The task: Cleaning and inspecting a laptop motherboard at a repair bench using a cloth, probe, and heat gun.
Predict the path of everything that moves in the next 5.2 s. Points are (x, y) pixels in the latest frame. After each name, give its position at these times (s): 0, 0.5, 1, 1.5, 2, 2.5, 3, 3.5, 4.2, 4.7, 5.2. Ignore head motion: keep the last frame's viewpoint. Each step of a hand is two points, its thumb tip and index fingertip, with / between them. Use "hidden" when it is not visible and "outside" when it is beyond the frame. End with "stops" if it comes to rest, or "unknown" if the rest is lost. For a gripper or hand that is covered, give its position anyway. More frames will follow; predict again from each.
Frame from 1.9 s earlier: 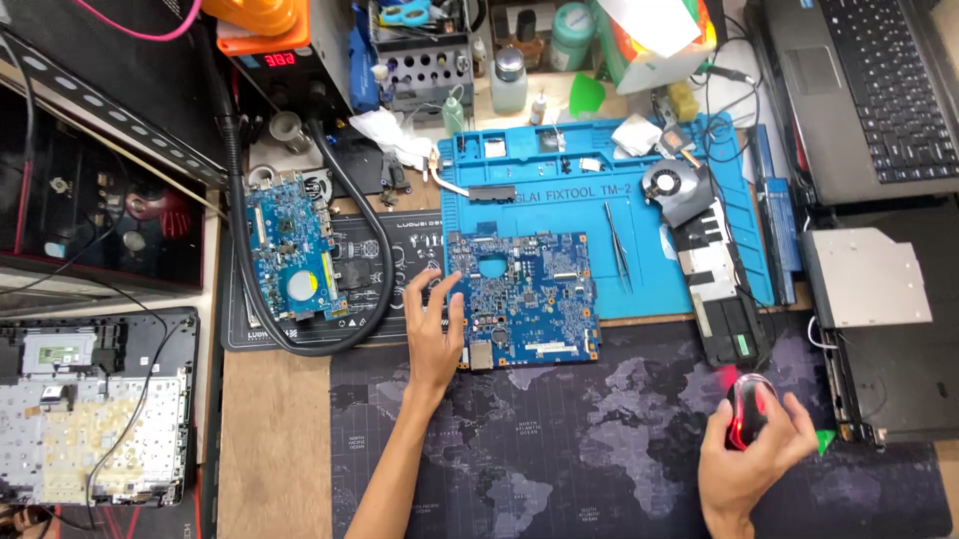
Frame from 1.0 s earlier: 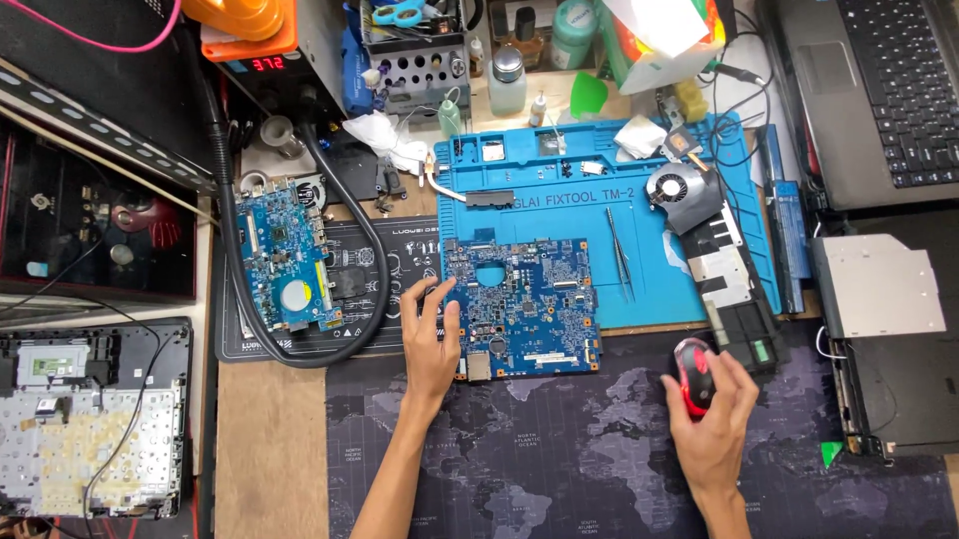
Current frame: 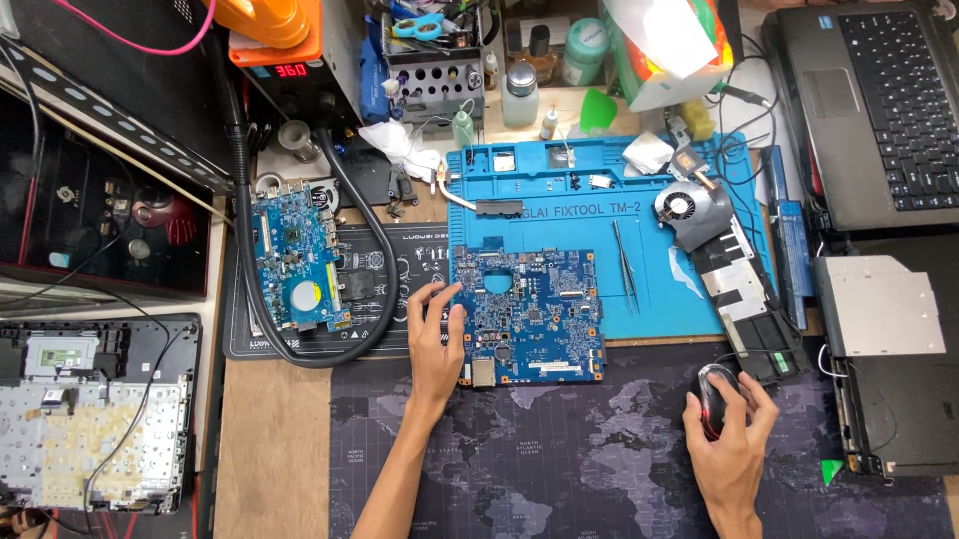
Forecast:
long crumpled white tissue: (402, 148) (402, 148) (402, 148) (408, 151) (381, 116) (382, 127) stops
small folded white cloth: (649, 153) (649, 153) (649, 153) (649, 153) (649, 153) (649, 153) (649, 153) (652, 153) (635, 157) (601, 252) (565, 309)
left hand: (456, 310)/(461, 289) (451, 300)/(459, 280) (435, 184)/(434, 181) (388, 145)/(367, 114) (349, 112)/(348, 101) (590, 173)/(588, 170) (647, 149)/(638, 122) (620, 149)/(629, 137) (620, 156)/(615, 160) (585, 248)/(585, 238) (505, 297)/(512, 292)
right hand: (690, 403)/(712, 379) (696, 404)/(718, 382) (697, 403)/(726, 383) (698, 401)/(723, 380) (698, 401)/(722, 377) (696, 399)/(722, 377) (698, 403)/(717, 380) (696, 403)/(715, 379) (705, 406)/(737, 390) (629, 338)/(674, 300) (571, 312)/(563, 296)

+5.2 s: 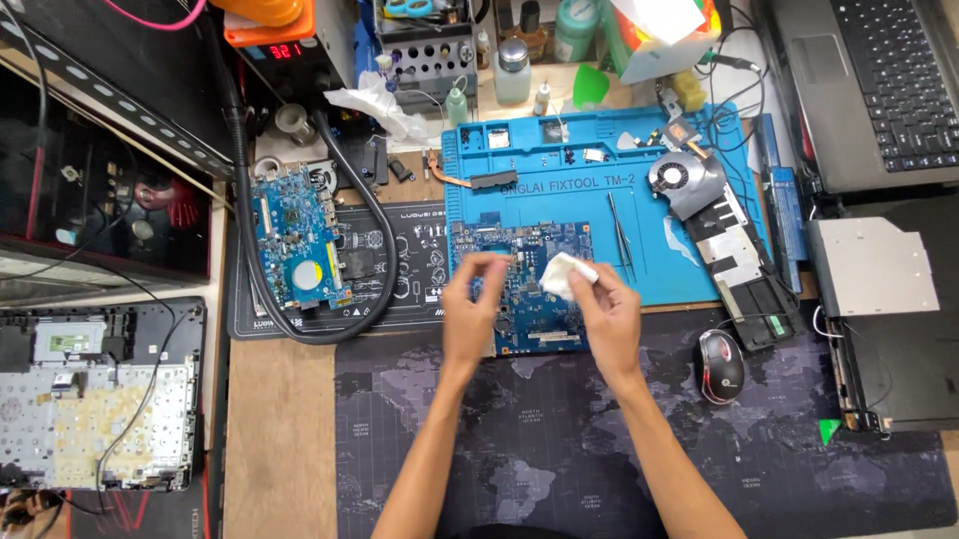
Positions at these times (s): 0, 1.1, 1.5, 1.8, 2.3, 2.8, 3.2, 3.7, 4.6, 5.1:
small folded white cloth: (563, 275) (526, 254) (525, 254) (527, 252) (527, 255) (535, 243) stops
left hand: (505, 264)/(512, 260) (410, 252)/(442, 245) stops
right hand: (569, 277)/(562, 263) (520, 272)/(520, 257) (522, 272)/(521, 259) (526, 264)/(524, 258) (525, 275)/(523, 264) (536, 259)/(534, 252) (540, 258)/(539, 252) (539, 256)/(537, 251) (528, 260)/(525, 253) (537, 257)/(532, 249)

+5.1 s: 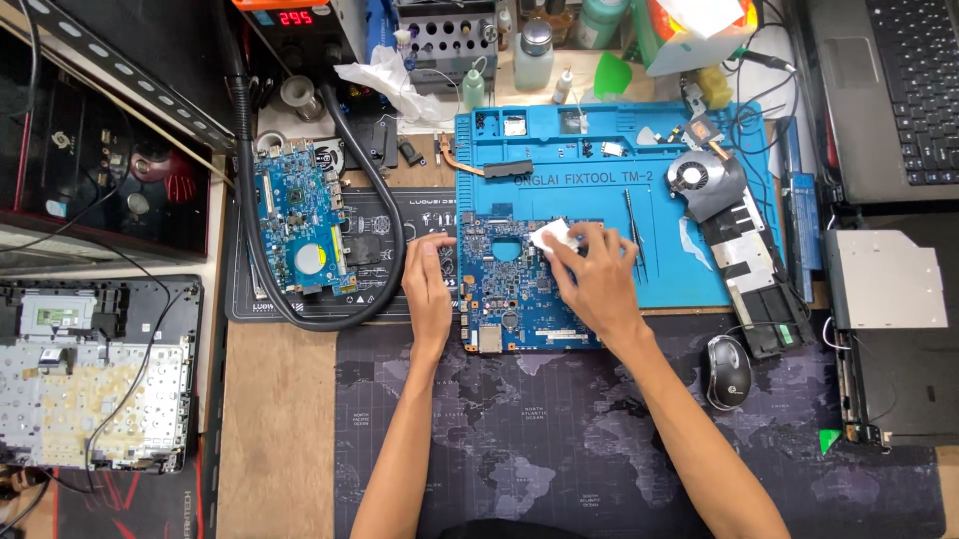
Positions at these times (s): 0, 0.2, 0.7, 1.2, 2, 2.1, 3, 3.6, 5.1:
small folded white cloth: (551, 237) (544, 243) (535, 248) (440, 248) (431, 252) (432, 251) (439, 250) (442, 253) (452, 243)
purple toothbrush: hidden hidden hidden hidden hidden hidden (659, 268) (651, 224) (549, 272)
left hand: (425, 246)/(456, 243) (427, 246)/(457, 242) (439, 247)/(458, 240) (439, 247)/(436, 256) (442, 249)/(422, 221) (442, 248)/(427, 222) (440, 248)/(433, 232) (443, 248)/(443, 234) (447, 256)/(451, 231)
right hand: (552, 254)/(547, 246) (543, 263)/(537, 253) (546, 247)/(530, 242) (461, 233)/(456, 223) (404, 15)/(406, 20) unknown

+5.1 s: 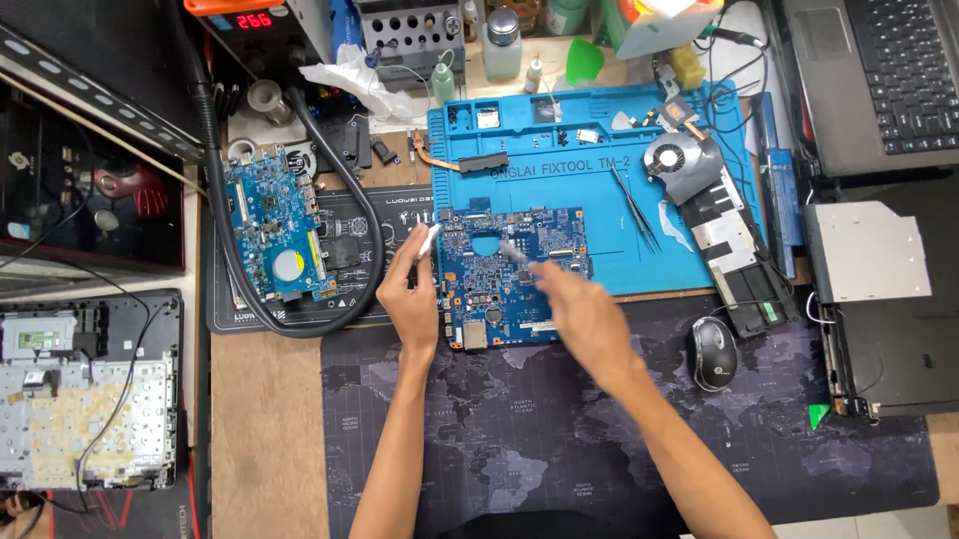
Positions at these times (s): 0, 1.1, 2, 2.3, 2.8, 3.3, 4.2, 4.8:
small folded white cloth: (429, 240) (513, 221) (463, 219) (471, 224) (522, 242) (529, 237) (502, 242) (495, 237)
purple toothbrush: (527, 264) (582, 258) (533, 258) (536, 256) (579, 252) stops
left hand: (425, 253)/(426, 228) (512, 266)/(528, 230) (463, 245)/(470, 217) (465, 244)/(468, 217) (524, 278)/(542, 245) (531, 273)/(554, 242) (503, 276)/(523, 245) (499, 278)/(517, 244)
right hand: (550, 286)/(531, 269) (596, 279)/(584, 260) (554, 281)/(535, 266) (556, 278)/(535, 264) (594, 273)/(580, 252) stops

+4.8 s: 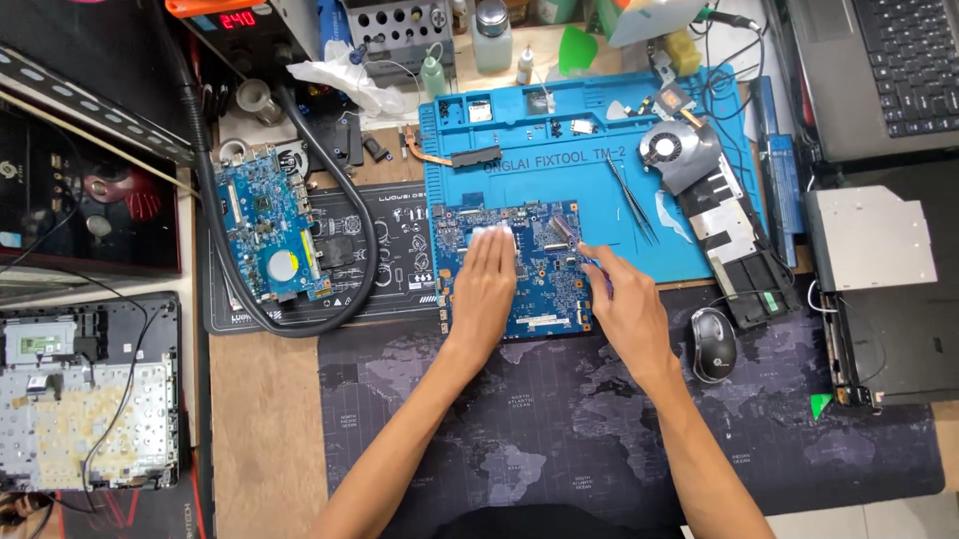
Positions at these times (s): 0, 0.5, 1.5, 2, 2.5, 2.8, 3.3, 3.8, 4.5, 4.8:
small folded white cloth: (490, 235) (496, 231) (477, 257) (463, 256) (451, 248) (455, 231) (518, 234) (503, 226) (490, 233) (513, 241)
purple toothbrush: (577, 249) (578, 254) (530, 274) (521, 270) (530, 258) (542, 251) (604, 243) (593, 245) (581, 255) (696, 330)
left hand: (495, 276)/(512, 241) (502, 260)/(514, 236) (459, 258)/(472, 238) (445, 260)/(458, 237) (436, 257)/(449, 231) (447, 249)/(457, 222) (519, 273)/(539, 238) (511, 267)/(527, 232) (493, 257)/(503, 230) (521, 265)/(525, 233)
right hand: (590, 270)/(578, 247) (588, 271)/(577, 250) (557, 298)/(539, 274) (544, 292)/(523, 270) (550, 280)/(527, 259) (563, 278)/(544, 258) (614, 274)/(607, 245) (609, 275)/(596, 248) (584, 287)/(581, 261) (671, 329)/(686, 321)

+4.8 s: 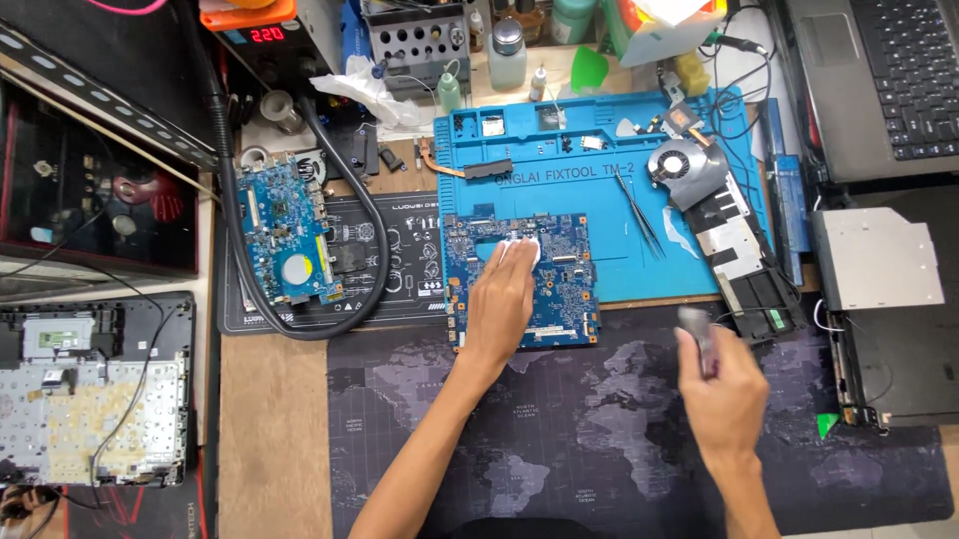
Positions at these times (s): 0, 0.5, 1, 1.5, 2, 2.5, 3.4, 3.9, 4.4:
small folded white cloth: (523, 250) (548, 248) (543, 246) (504, 242) (505, 237) (488, 239) (483, 228) (525, 236) (509, 221)
purple toothbrush: (703, 341) (710, 365) (711, 364) (739, 353) (632, 288) (547, 263) (535, 268) (601, 265) (619, 259)
left hand: (530, 273)/(535, 242) (551, 270)/(559, 239) (546, 268)/(552, 238) (508, 280)/(527, 238) (512, 281)/(533, 244) (481, 260)/(489, 235) (479, 250)/(485, 224) (540, 266)/(552, 241) (527, 267)/(540, 235)
right hand: (678, 340)/(693, 333) (688, 376)/(709, 338) (691, 375)/(712, 338) (697, 363)/(738, 347) (641, 324)/(638, 289) (570, 290)/(549, 262) (571, 291)/(544, 264) (612, 294)/(605, 260) (623, 293)/(620, 258)

